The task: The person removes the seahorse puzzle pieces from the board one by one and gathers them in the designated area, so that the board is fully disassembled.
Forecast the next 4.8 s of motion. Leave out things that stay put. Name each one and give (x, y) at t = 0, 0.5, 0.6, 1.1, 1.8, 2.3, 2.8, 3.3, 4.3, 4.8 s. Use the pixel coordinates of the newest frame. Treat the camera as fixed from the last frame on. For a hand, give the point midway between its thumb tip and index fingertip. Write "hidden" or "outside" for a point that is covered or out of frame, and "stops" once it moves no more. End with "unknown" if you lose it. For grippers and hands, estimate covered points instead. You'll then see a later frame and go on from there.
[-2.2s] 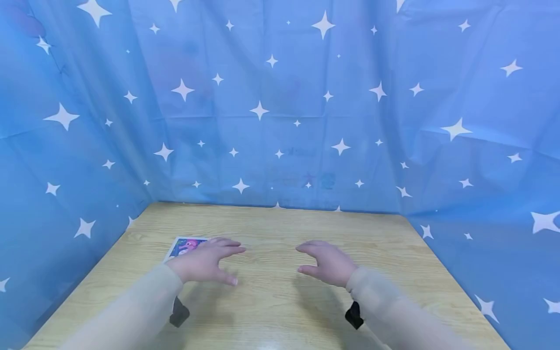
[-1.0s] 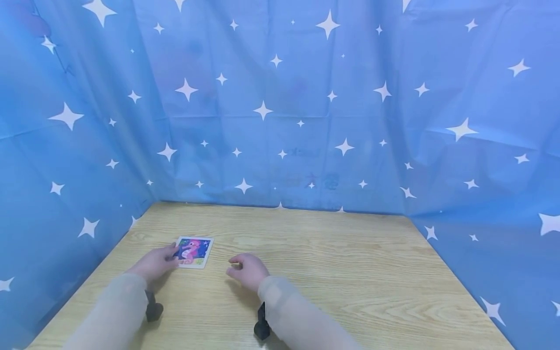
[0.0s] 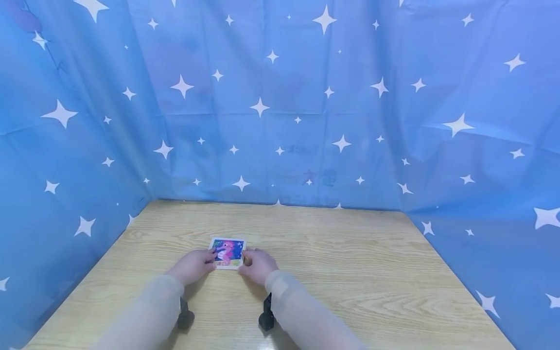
white-framed seahorse puzzle board: (227, 253) (244, 256) (249, 257) (268, 266) (283, 274) (285, 276) stops
blue-green puzzle piece: (218, 243) (235, 247) (238, 249) (258, 255) (273, 263) stops
pink seahorse head puzzle piece: (228, 245) (245, 248) (249, 250) (269, 257) (283, 264) (285, 266) (285, 266) (284, 265) hidden hidden
dark blue starry puzzle piece: (239, 246) (256, 247) (259, 249) (279, 256) (294, 263) (296, 265) (296, 265) hidden hidden hidden
left hand: (223, 261) (241, 266) (245, 268) (265, 279) (280, 288) (280, 294) (288, 291) stops
right hand: (246, 260) (260, 264) (264, 266) (287, 276) (303, 285) (305, 287) (305, 288) (291, 264) (284, 263) (284, 262)

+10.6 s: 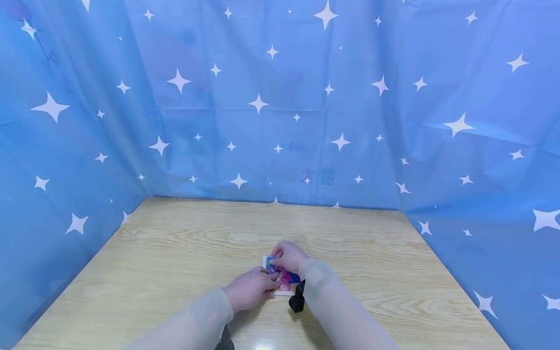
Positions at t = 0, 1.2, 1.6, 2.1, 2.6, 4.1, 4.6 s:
blue-green puzzle piece: (270, 262) (272, 261) (276, 257) (289, 253) (312, 251) (333, 256) (333, 257)
right hand: (279, 261) (281, 257) (284, 254) (298, 251) (321, 249) (342, 254) (325, 246)

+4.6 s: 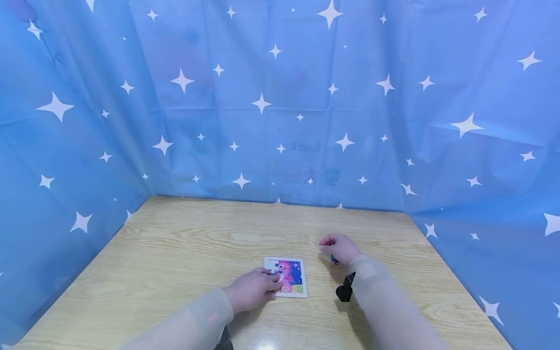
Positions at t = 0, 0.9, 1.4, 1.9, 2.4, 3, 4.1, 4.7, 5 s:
right hand: (327, 248) (285, 265) (285, 268) (284, 268) (284, 268) (285, 266) stops

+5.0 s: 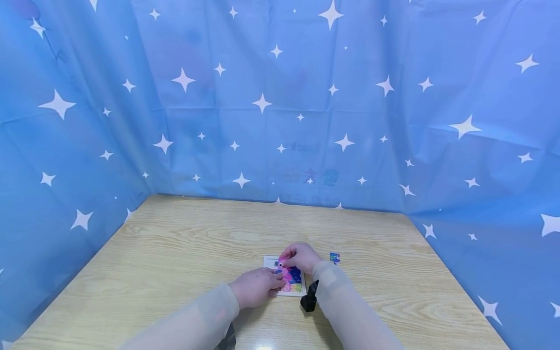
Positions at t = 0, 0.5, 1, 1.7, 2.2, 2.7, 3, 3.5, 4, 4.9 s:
pink seahorse head puzzle piece: (283, 263) (282, 263) (283, 262) (304, 253) (338, 253) (353, 260) stops
right hand: (288, 262) (288, 262) (288, 259) (309, 250) (343, 252) (359, 258) (361, 259) (361, 260) (360, 255) (300, 259)

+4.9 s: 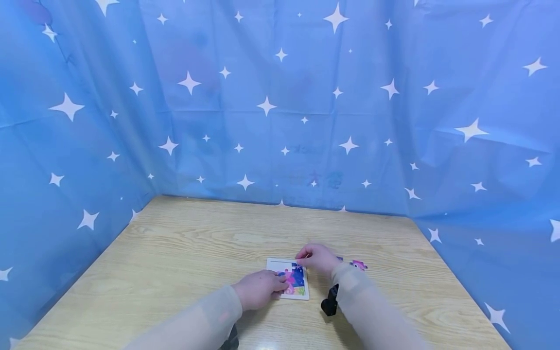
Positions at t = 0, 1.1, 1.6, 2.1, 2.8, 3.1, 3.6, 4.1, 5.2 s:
right hand: (303, 262) (300, 272) (300, 272) (300, 271) (299, 268) (300, 268) (300, 268) (301, 267) (305, 264)

